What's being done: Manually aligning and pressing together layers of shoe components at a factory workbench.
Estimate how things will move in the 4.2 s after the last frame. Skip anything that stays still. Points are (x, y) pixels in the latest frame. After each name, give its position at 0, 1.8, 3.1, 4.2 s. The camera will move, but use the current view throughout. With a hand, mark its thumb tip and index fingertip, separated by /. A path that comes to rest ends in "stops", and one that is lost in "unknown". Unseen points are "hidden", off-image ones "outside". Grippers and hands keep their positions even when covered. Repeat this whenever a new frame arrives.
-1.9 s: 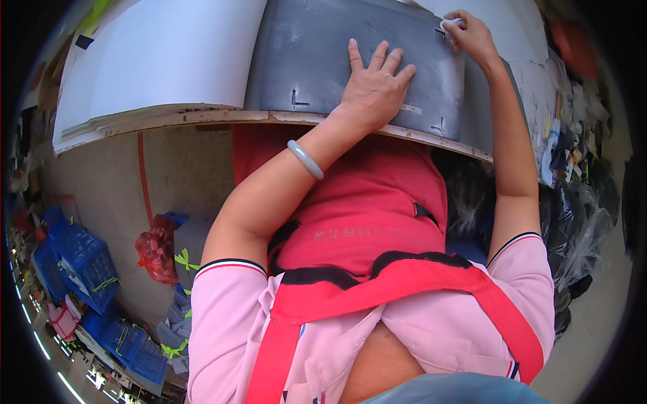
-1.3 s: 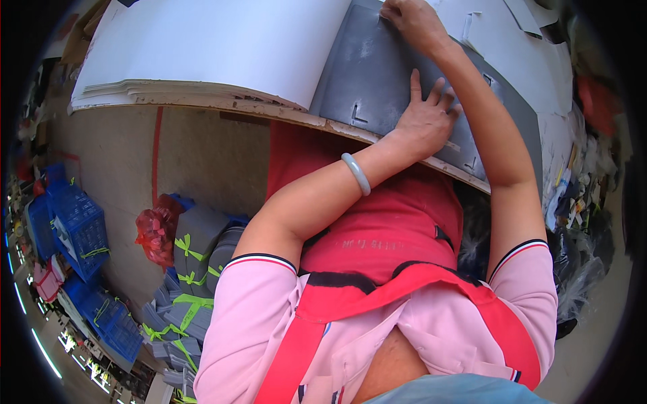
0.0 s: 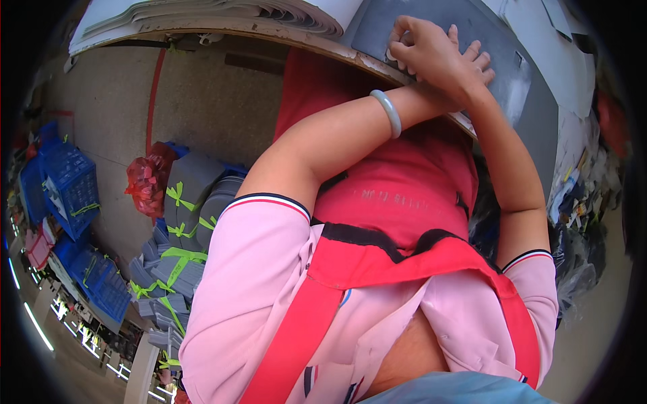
white tailor's chalk: (392, 54) (524, 71) hidden hidden
gray sheet with white backing: (536, 116) (470, 102) stops
left hand: (479, 90)/(489, 70) (444, 96)/(449, 86) (424, 80)/(431, 77) (403, 69)/(424, 69)
right hand: (391, 44)/(398, 46) (524, 74)/(518, 70) stops

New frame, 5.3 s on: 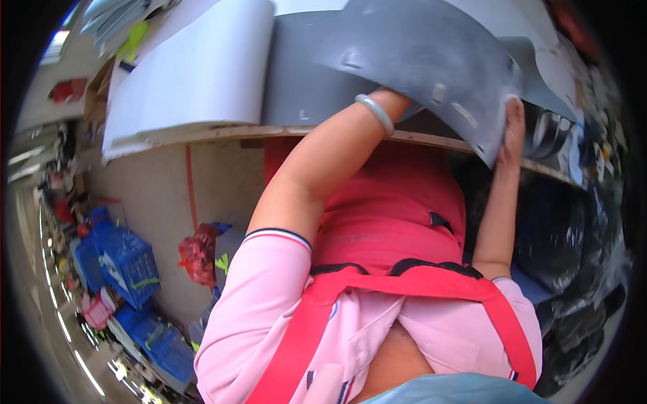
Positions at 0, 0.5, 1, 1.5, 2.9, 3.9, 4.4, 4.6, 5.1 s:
dark gray slotted template: (430, 61) (441, 65) (387, 66) (378, 82) (379, 86) (376, 79) stops
white tailor's chalk: hidden hidden (470, 57) (461, 60) (458, 64) (459, 113) (454, 125) (459, 99) (440, 32)
gray sheet with white backing: (323, 71) (206, 68) (202, 83) stops
left hand: (439, 30)/(439, 34) (128, 95)/(133, 99) (176, 81)/(168, 76) (327, 121)/(325, 105) (337, 121)/(336, 110) unknown
right hand: (507, 97)/(502, 90) (520, 102)/(509, 92) (467, 60)/(468, 62) (460, 63)/(462, 63) (459, 68)/(464, 71) (444, 125)/(445, 119) (451, 122)/(455, 122) (454, 99)/(455, 99) (440, 31)/(442, 29)

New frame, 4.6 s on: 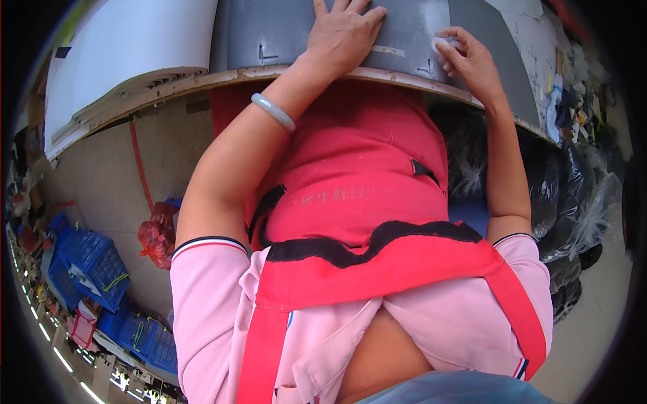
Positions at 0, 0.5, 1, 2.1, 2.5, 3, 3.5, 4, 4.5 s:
white tailor's chalk: (442, 43) outside outside outside outside outside (532, 80) (541, 84) outside
left hand: (381, 21)/(379, 7) (378, 30)/(383, 14) (378, 29)/(382, 13) (386, 32)/(386, 17) (388, 32)/(387, 18) (382, 33)/(384, 17) (374, 31)/(377, 14) (373, 29)/(375, 12) (381, 30)/(382, 14)
right hand: (437, 43)/(436, 43) outside outside outside outside outside (532, 73)/(533, 80) (534, 71)/(536, 74) outside

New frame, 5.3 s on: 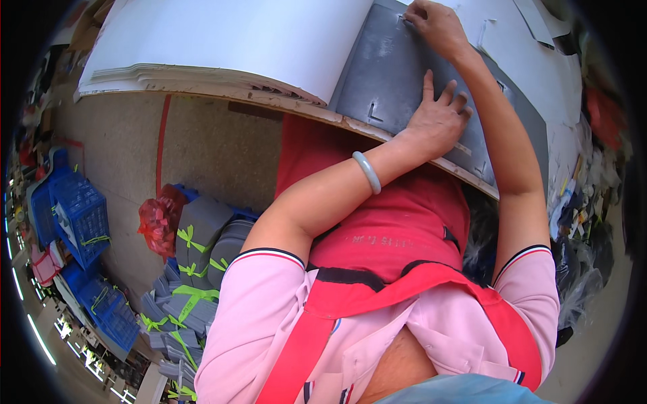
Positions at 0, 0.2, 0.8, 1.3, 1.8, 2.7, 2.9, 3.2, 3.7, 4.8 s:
dark gray slotted template: (423, 86) (423, 86) (423, 86) (423, 86) (423, 86) (438, 90) (469, 94) (474, 99) (460, 86) (466, 82)
white tailor's chalk: (405, 17) (409, 13) (385, 86) (378, 114) (382, 104) (513, 122) (560, 140) (567, 137) (558, 138) (533, 140)
gray sheet with white backing: (524, 121) (524, 121) (524, 121) (524, 121) (524, 121) (524, 121) (524, 121) (524, 121) (415, 115) (211, 22)
left hand: (463, 125)/(467, 111) (465, 124)/(469, 111) (469, 118)/(472, 106) (466, 123)/(470, 108) (465, 124)/(471, 105) (474, 159)/(484, 153) (460, 184)/(469, 177) (447, 149)/(449, 140) (519, 174)/(526, 167) (130, 44)/(115, 59)
right hand: (413, 14)/(415, 15) (413, 15)/(417, 15) (391, 82)/(395, 79) (383, 106)/(385, 100) (392, 106)/(392, 101) (517, 126)/(514, 120) (558, 139)/(558, 129) (571, 140)/(569, 129) (561, 144)/(554, 128) (537, 150)/(529, 136)

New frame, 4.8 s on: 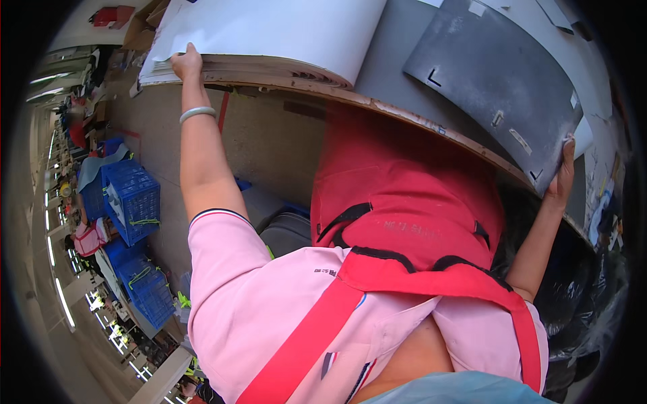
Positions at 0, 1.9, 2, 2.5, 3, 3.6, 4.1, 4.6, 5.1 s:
dark gray slotted template: (500, 81) (463, 103) (465, 104) (461, 96) stops
white tailor's chalk: (568, 138) hidden hidden (537, 116) (520, 150) (522, 158) (517, 163) (517, 160) (531, 80)
gray sheet with white backing: (273, 25) (297, 28) stops
left hand: (203, 37)/(190, 47) (420, 112)/(414, 102) (421, 112)/(415, 101) (482, 112)/(476, 109) (490, 102)/(485, 98) (491, 103)/(486, 98) unknown
right hand: (572, 147)/(565, 135) (534, 115)/(535, 122) (535, 115)/(538, 122) (535, 115)/(535, 117) (523, 152)/(524, 148) (522, 162)/(523, 158) (519, 163)/(521, 160) (520, 156)/(523, 155) (535, 81)/(537, 79)

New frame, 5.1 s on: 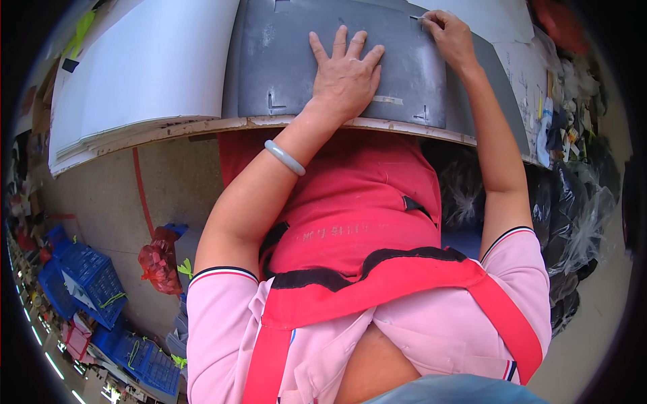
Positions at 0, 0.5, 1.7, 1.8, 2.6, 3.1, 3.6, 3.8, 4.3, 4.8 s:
dark gray slotted template: (344, 56) (344, 56) (344, 56) (344, 56) (344, 56) (344, 56) (344, 56) (344, 56) (363, 61) (349, 70)
white tailor's chalk: (420, 19) (423, 18) outside outside (291, 88) (285, 87) (297, 85) (380, 40) (453, 49) (521, 50)
left hand: (377, 67)/(380, 47) (381, 67)/(383, 47) (384, 67)/(383, 46) (386, 68)/(385, 47) (390, 65)/(389, 41) (389, 66)/(387, 44) (389, 63)/(388, 40) (388, 58)/(387, 36) (383, 61)/(384, 46) (387, 118)/(387, 95)
right hand: (425, 19)/(427, 16) (428, 19)/(431, 21) outside outside (293, 83)/(294, 80) (285, 90)/(285, 84) (306, 82)/(303, 75) (385, 43)/(384, 37) (450, 53)/(447, 50) (514, 55)/(514, 41)

